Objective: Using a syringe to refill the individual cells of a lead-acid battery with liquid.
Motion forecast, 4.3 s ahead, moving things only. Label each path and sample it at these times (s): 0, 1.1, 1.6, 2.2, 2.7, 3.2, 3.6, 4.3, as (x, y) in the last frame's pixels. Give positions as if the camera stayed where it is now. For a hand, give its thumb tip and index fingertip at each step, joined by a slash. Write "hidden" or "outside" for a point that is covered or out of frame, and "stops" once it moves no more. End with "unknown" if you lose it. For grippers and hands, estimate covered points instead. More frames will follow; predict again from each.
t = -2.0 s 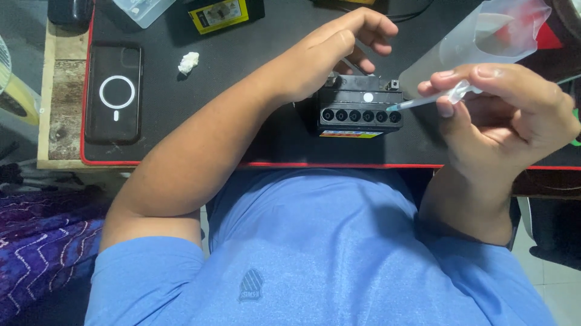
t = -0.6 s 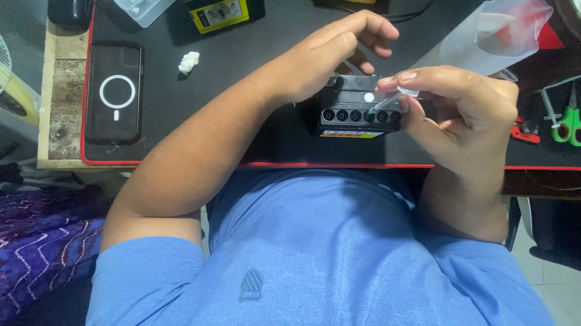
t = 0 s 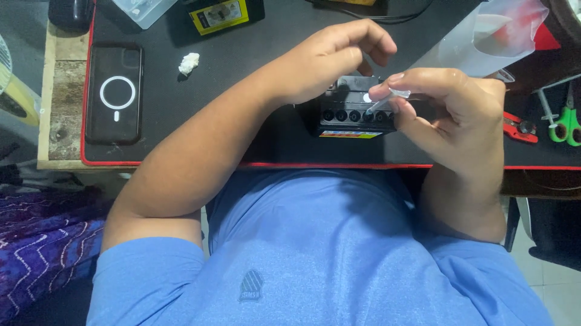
clear plastic syringe: (386, 101) (392, 96) (394, 92) (400, 89) stops
left hand: (356, 61)/(392, 55) (381, 107)/(389, 98) (383, 113)/(399, 81) (381, 113)/(391, 87) (381, 114)/(388, 90) (380, 113)/(388, 90) (378, 114)/(386, 90) (374, 115)/(384, 91)
right hand: (388, 95)/(394, 81) (403, 76)/(403, 83) (399, 74)/(417, 75) (418, 61)/(463, 41) (442, 56)/(494, 22) (467, 48)/(486, 23) (461, 60)/(497, 23) (396, 98)/(431, 42)

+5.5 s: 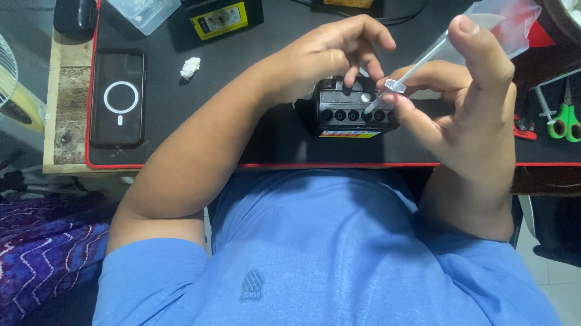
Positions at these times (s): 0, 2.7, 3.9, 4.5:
clear plastic syringe: (396, 86) (527, 85) (404, 99) (387, 103)
left hand: (346, 71)/(389, 51) (360, 49)/(390, 48) (348, 59)/(389, 48) (347, 59)/(388, 48)
right hand: (387, 91)/(462, 32) (567, 88)/(556, 78) (411, 95)/(445, 71) (393, 94)/(409, 79)

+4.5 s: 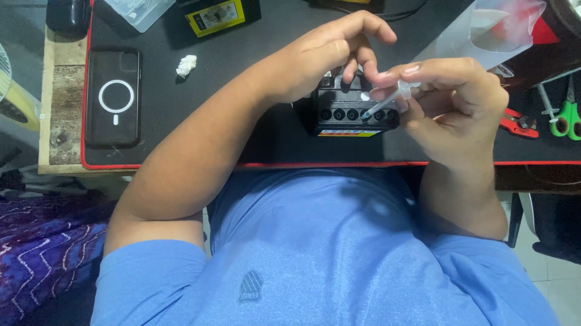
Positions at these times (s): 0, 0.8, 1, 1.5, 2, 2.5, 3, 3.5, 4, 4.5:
clear plastic syringe: (388, 101) (388, 103) (387, 106) (386, 104) (389, 100) (393, 94) (402, 91) stops
left hand: (346, 55)/(388, 44) (350, 101)/(375, 98) (368, 125)/(383, 110) (370, 120)/(386, 100) (364, 118)/(383, 101) (365, 117)/(377, 103) (365, 119)/(375, 105) (366, 121)/(374, 106) (365, 118)/(375, 104) (363, 115)/(372, 99)
right hand: (393, 91)/(409, 76) (397, 105)/(399, 81) (395, 98)/(398, 89) (388, 93)/(399, 90) (393, 83)/(426, 62) (404, 66)/(467, 29) (437, 53)/(455, 45) (467, 37)/(475, 24) (466, 54)/(508, 19) (389, 110)/(447, 16)

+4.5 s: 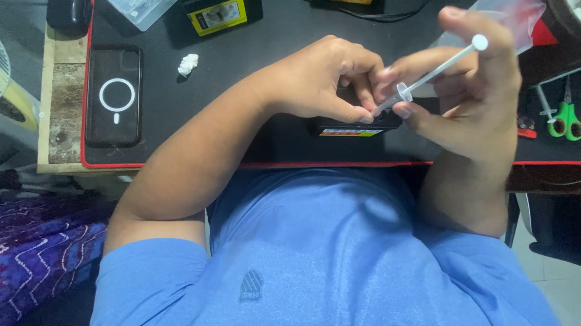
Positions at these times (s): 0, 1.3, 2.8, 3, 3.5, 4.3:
left hand: (365, 115)/(373, 99) (369, 42)/(379, 29) (367, 124)/(372, 116) (369, 123)/(369, 118) (369, 124)/(365, 119) (357, 143)/(387, 79)
right hand: (390, 110)/(449, 17) (391, 98)/(479, 22) (405, 104)/(472, 26) (439, 81)/(482, 37) (448, 68)/(492, 50) (398, 95)/(496, 23)

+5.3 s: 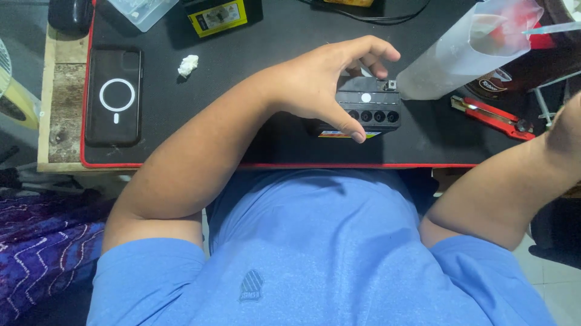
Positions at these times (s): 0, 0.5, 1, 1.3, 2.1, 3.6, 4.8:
clear plastic syringe: hidden hidden (511, 99) (447, 99) (398, 103) (398, 94) (400, 90)
left hand: (359, 140)/(394, 61) (361, 142)/(394, 60) (373, 59)/(386, 63) (372, 41)/(384, 66) (376, 41)/(381, 73) (381, 117)/(384, 107) (373, 115)/(388, 94)

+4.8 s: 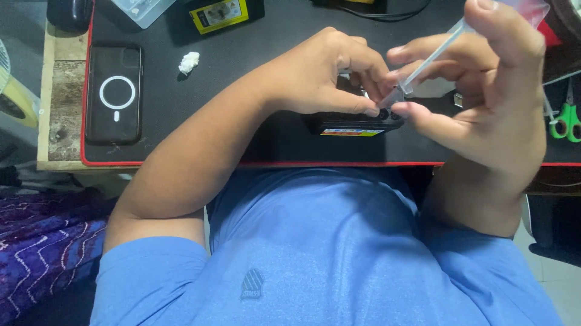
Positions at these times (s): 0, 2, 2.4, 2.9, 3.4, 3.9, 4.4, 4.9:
clear plastic syringe: (404, 87) (513, 74) (431, 86) (399, 94) (392, 93) (401, 93) (394, 95) (408, 84)
left hand: (376, 112)/(391, 91) (351, 60)/(381, 62) (352, 61)/(382, 65) (351, 77)/(385, 80) (353, 81)/(388, 85) (386, 113)/(392, 102) (374, 110)/(398, 86) (373, 112)/(391, 89)
right hand: (395, 113)/(475, 12) (563, 76)/(543, 74) (430, 75)/(470, 63) (392, 80)/(423, 68) (384, 83)/(410, 67) (385, 86)/(411, 80) (399, 79)/(414, 79) (435, 60)/(488, 37)

